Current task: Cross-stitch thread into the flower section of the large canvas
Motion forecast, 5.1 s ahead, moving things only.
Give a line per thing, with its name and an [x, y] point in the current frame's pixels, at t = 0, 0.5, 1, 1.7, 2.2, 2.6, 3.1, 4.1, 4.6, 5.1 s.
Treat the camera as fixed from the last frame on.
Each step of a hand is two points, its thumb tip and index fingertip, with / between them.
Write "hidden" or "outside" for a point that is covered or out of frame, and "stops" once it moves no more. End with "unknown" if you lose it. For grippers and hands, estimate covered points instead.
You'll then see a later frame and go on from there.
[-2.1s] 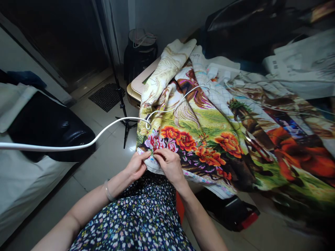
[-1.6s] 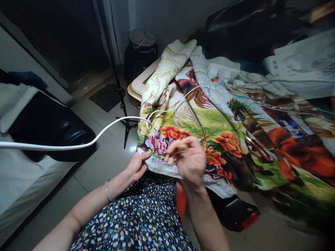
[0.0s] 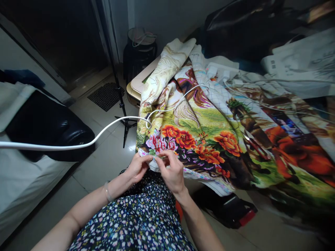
embroidery needle with thread: [155, 156] hidden hidden [240, 160] [181, 152] [169, 151] stops
left hand: [155, 156]/[154, 149] [141, 162]/[136, 154] [163, 163]/[164, 159] [169, 142]/[166, 147] [168, 138]/[164, 143] stops

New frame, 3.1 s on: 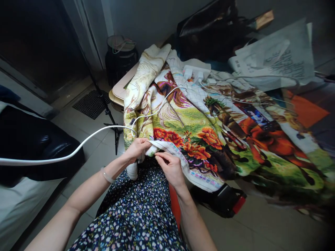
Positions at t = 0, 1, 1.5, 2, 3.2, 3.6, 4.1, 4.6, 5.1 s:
embroidery needle with thread: [154, 155] [155, 154] [155, 154] [155, 155] [155, 154] [155, 154] [157, 154] [170, 137] [188, 113]
left hand: [154, 142]/[150, 148] [154, 142]/[150, 149] [154, 143]/[150, 148] [154, 143]/[150, 148] [154, 142]/[150, 148] [154, 143]/[150, 149] [157, 144]/[154, 150] [157, 144]/[160, 146] [159, 146]/[161, 145]
right hand: [157, 156]/[153, 155] [157, 155]/[153, 156] [157, 154]/[154, 156] [157, 156]/[153, 156] [157, 155]/[154, 157] [155, 154]/[154, 157] [160, 154]/[161, 153] [156, 147]/[153, 151] [193, 104]/[193, 118]

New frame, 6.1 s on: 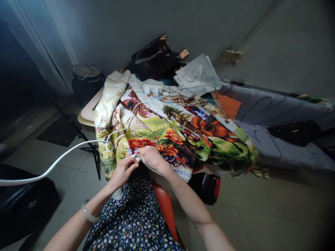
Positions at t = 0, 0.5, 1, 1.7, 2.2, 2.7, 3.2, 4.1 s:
small red thread snips: hidden hidden [152, 160] [179, 127] [182, 124] stops
left hand: [138, 164]/[137, 167] [137, 162]/[135, 165] [135, 158]/[132, 163] [136, 163]/[135, 167] [137, 168]/[138, 171] [138, 186]/[143, 181] [123, 173]/[127, 167] [135, 176]/[139, 172]
right hand: [139, 154]/[139, 157] [187, 133]/[186, 127] [153, 163]/[152, 168] [169, 133]/[176, 127] [145, 152]/[144, 155] [138, 161]/[136, 163] [142, 163]/[140, 164] [148, 160]/[147, 160]

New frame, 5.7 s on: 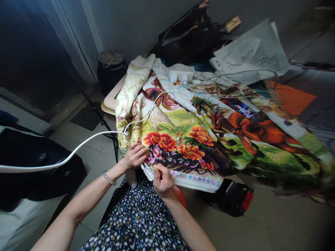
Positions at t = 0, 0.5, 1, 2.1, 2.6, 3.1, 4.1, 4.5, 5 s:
embroidery needle with thread: [152, 166] [152, 162] [166, 117] [155, 146] [155, 145] [156, 139] [231, 135] [156, 147] [154, 146]
left hand: [147, 155]/[148, 156] [147, 156]/[149, 156] [155, 140]/[150, 139] [155, 138]/[152, 138] stops
right hand: [156, 169]/[154, 166] [156, 165]/[153, 161] [170, 116]/[166, 117] [154, 146]/[153, 148] [154, 145]/[155, 147] [160, 142]/[156, 140] [232, 134]/[229, 137] [154, 149]/[155, 150] [154, 148]/[153, 147]

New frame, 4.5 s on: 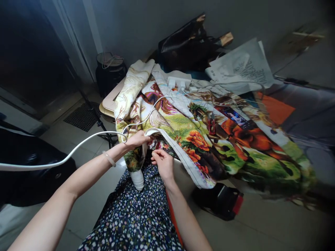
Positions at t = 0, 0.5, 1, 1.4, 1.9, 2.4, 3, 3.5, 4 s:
embroidery needle with thread: [153, 151] [152, 150] [152, 149] [151, 149] [151, 149] [152, 144] [173, 137] [195, 138] [183, 142]
right hand: [152, 152]/[152, 153] [152, 152]/[150, 150] [151, 151]/[150, 150] [151, 150]/[150, 150] [151, 150]/[151, 151] [152, 146]/[153, 145] [174, 137]/[173, 139] [194, 139]/[192, 142] [179, 144]/[178, 145]

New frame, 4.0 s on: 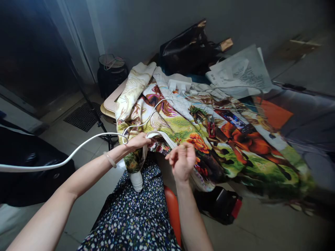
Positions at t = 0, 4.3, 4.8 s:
left hand: [152, 143]/[153, 144] [143, 156]/[142, 152] [143, 156]/[139, 151]

